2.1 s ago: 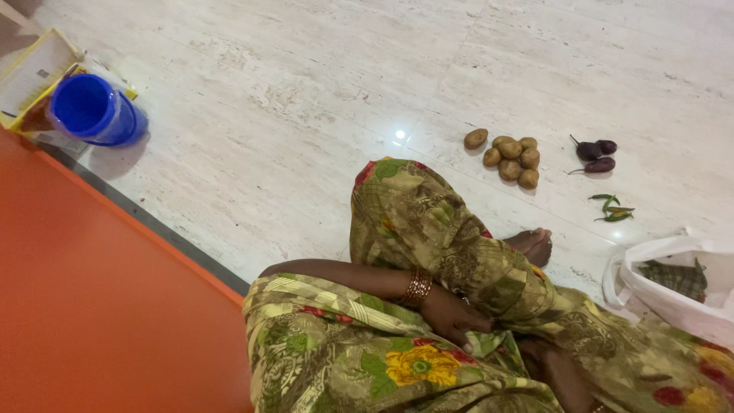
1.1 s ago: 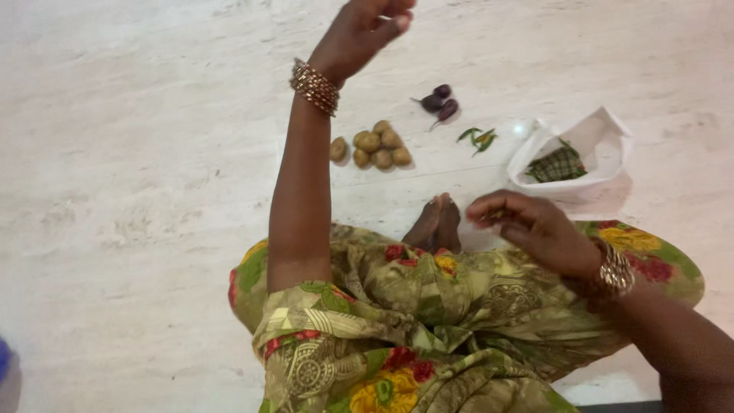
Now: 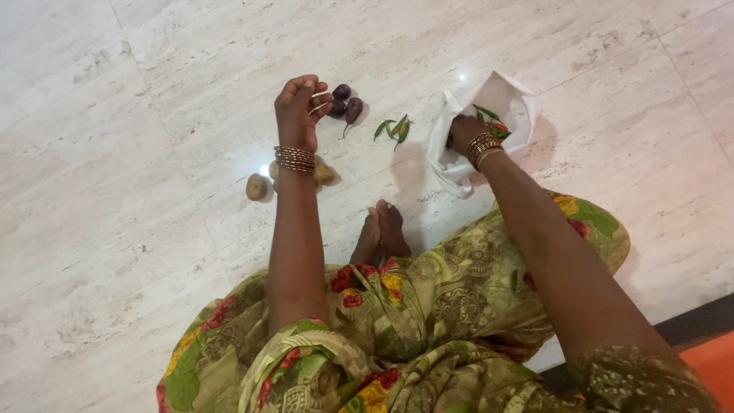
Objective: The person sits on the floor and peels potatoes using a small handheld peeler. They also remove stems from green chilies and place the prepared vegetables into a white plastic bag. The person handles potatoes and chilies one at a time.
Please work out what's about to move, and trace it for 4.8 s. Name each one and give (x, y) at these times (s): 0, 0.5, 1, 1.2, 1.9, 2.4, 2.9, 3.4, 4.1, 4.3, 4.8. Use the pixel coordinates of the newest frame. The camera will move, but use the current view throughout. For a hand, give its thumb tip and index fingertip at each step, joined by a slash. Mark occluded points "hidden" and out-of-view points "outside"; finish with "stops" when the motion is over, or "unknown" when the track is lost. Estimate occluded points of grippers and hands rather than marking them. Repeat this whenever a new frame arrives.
green checkered cloth: (455, 138) (482, 108) (414, 119) (412, 124) (420, 109) (414, 111) (400, 124) (415, 115) (422, 112) (402, 123) (434, 110)
dark green chili: hidden hidden hidden hidden hidden hidden (381, 134) (394, 140) (391, 131) (381, 124) (406, 126)
left hand: (309, 83)/(315, 80) (374, 97)/(380, 95) (396, 102)/(407, 97) (397, 107)/(404, 98) (408, 119)/(404, 103) (410, 119)/(406, 103) (391, 110)/(392, 101) (408, 120)/(412, 109) (403, 110)/(411, 100) (390, 111)/(396, 97) (407, 114)/(413, 108)
right hand: (450, 141)/(456, 133) (483, 95)/(477, 94) (415, 115)/(410, 103) (408, 126)/(400, 115) (426, 107)/(411, 94) (420, 107)/(405, 97) (400, 120)/(387, 114) (418, 111)/(405, 101) (420, 107)/(413, 94) (403, 121)/(392, 111) (435, 102)/(425, 89)

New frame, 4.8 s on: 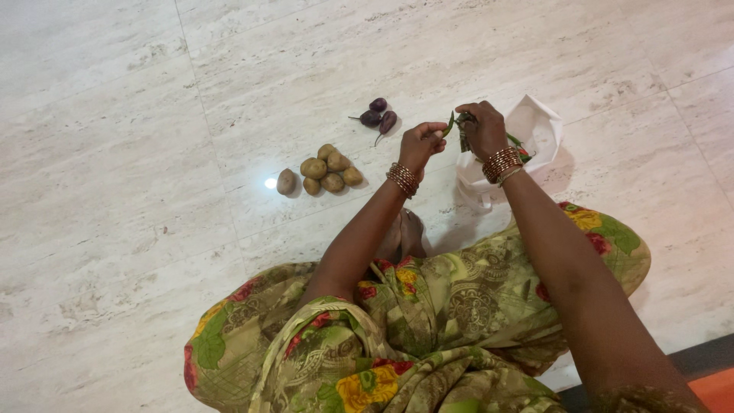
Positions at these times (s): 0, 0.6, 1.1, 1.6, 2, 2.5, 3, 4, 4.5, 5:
green checkered cloth: (464, 131) (488, 154) (480, 159) (499, 151) (489, 178) (485, 177) (510, 153) (460, 139) (442, 131) (435, 136)
dark green chili: (450, 125) (418, 134) (401, 149) stops
light green chili: hidden hidden hidden hidden hidden hidden (489, 116) (450, 132) (443, 131) (428, 113)
left hand: (440, 132)/(446, 127) (428, 160)/(424, 133) (437, 165)/(432, 150) (466, 143)/(466, 136) (448, 126)/(450, 121) (447, 125)/(452, 122) (463, 137)/(465, 123) (447, 132)/(454, 131) (437, 126)/(450, 126) (424, 122)/(433, 119)
right hand: (467, 122)/(459, 110) (489, 152)/(487, 152) (479, 166)/(479, 164) (497, 153)/(496, 150) (480, 184)/(485, 175) (480, 175)/(484, 172) (507, 127)/(511, 128) (461, 118)/(460, 105) (451, 123)/(440, 110) (441, 133)/(432, 122)

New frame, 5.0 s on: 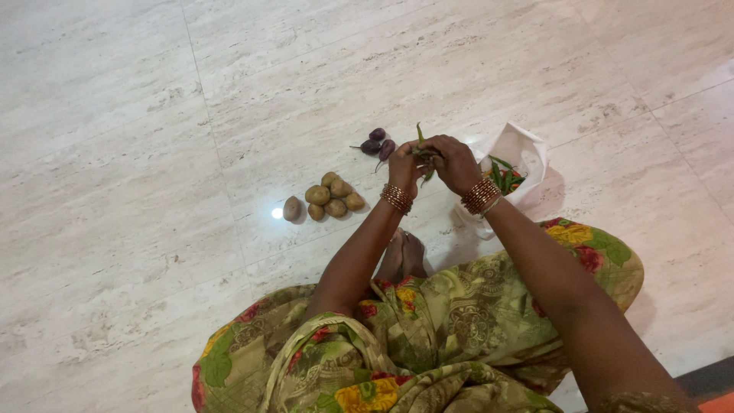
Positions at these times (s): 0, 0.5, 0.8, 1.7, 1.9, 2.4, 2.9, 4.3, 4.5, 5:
green checkered cloth: (428, 158) (437, 150) (426, 152) (444, 148) (435, 153) (454, 146) (437, 161) (440, 165) (436, 168) (444, 166)
light green chili: (421, 138) (424, 136) (419, 131) (433, 133) (423, 133) (448, 146) (421, 129) (421, 137) (418, 135) (432, 137)
left hand: (418, 146)/(427, 143) (433, 145)/(429, 144) (421, 142)/(424, 135) (432, 147)/(431, 137) (423, 145)/(421, 134) (451, 156)/(448, 147) (421, 138)/(423, 131) (428, 141)/(424, 143) (422, 137)/(415, 140) (433, 145)/(429, 143)
right hand: (434, 155)/(425, 145) (440, 146)/(435, 137) (431, 153)/(428, 143) (443, 142)/(440, 134) (436, 148)/(432, 140) (453, 136)/(450, 129) (432, 147)/(430, 138) (436, 145)/(434, 138) (431, 150)/(428, 142) (442, 142)/(439, 136)

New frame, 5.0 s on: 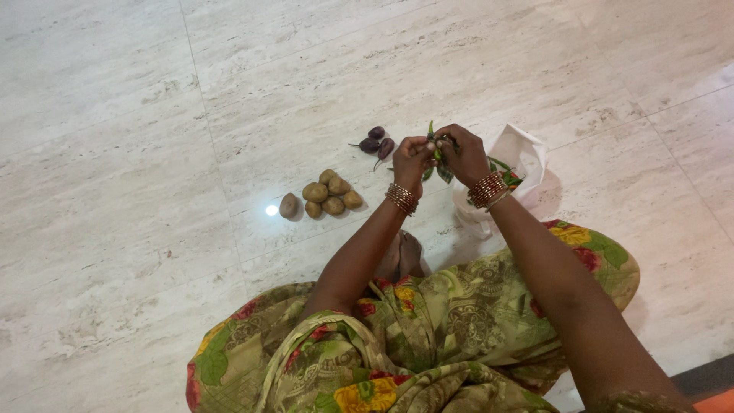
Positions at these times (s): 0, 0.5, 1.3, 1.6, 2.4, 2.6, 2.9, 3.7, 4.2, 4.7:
green checkered cloth: (444, 164) (445, 163) (444, 160) (452, 144) (450, 154) (443, 163) (439, 165) (472, 146) (496, 168) (467, 182)
light green chili: (432, 135) (433, 136) (434, 139) (442, 145) (438, 142) (425, 132) (420, 127) (402, 174) (409, 174) (409, 174)
left hand: (433, 143)/(428, 141) (432, 145)/(433, 139) (438, 147)/(437, 141) (441, 150)/(443, 138) (442, 149)/(443, 138) (436, 145)/(435, 136) (427, 139)/(427, 129) (404, 185)/(401, 168) (403, 188)/(398, 160) (398, 186)/(399, 160)
right hand: (442, 140)/(439, 134) (441, 138)/(438, 134) (441, 139)/(439, 133) (447, 138)/(447, 126) (445, 138)/(444, 125) (441, 141)/(439, 130) (434, 144)/(433, 135) (471, 130)/(472, 120) (502, 156)/(507, 163) (466, 187)/(463, 174)

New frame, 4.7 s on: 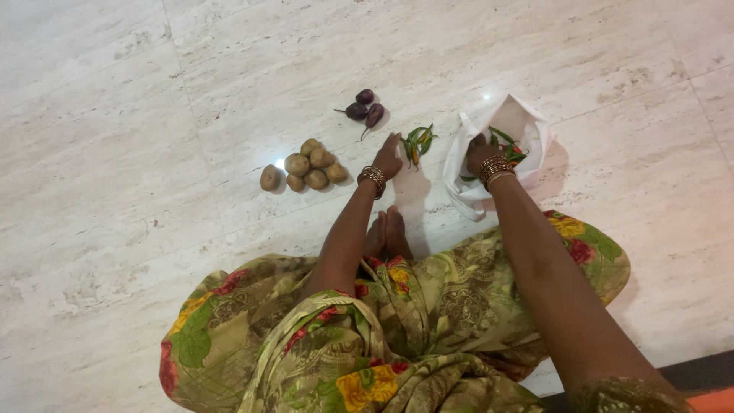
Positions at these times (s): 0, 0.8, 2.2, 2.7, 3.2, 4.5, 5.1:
green checkered cloth: (473, 155) (513, 157) (494, 134) (485, 137) (492, 130) (490, 136) (489, 137)
left hand: (399, 157)/(401, 128) (455, 127)/(457, 114) (483, 111)/(483, 86) (480, 105)/(474, 98) (480, 104)/(484, 96) (484, 102)/(482, 98) (480, 98)/(474, 99)
right hand: (471, 161)/(469, 145) (501, 138)/(499, 134) (491, 109)/(489, 96) (491, 104)/(482, 95) (488, 109)/(488, 92) (493, 103)/(491, 94) (488, 106)/(483, 97)

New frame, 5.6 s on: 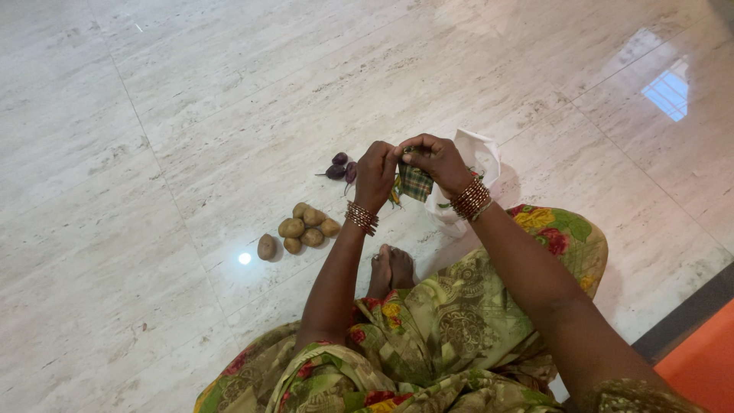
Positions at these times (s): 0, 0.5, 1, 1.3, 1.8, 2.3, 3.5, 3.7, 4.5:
green checkered cloth: (416, 179) (418, 179) (446, 157) (451, 165) (429, 203) (437, 199) (434, 180) (415, 186) (393, 199)
small curved green chili: hidden (403, 154) (373, 163) (379, 201) (393, 207) (393, 207) hidden hidden hidden
thin-stemmed green chili: hidden hidden hidden hidden hidden hidden (418, 151) (400, 172) (376, 173)
left hand: (398, 149)/(393, 157) (398, 154)/(393, 160) (366, 168)/(364, 168) (373, 197)/(369, 191) (360, 187)/(352, 177) (364, 166)/(361, 159) (421, 152)/(423, 155) (401, 173)/(402, 167) (378, 171)/(381, 168)
right hand: (406, 158)/(402, 149) (407, 161)/(402, 148) (442, 136)/(443, 123) (444, 146)/(445, 134) (429, 205)/(431, 200) (439, 199)/(440, 197) (419, 162)/(421, 160) (401, 179)/(403, 173) (390, 180)/(383, 172)

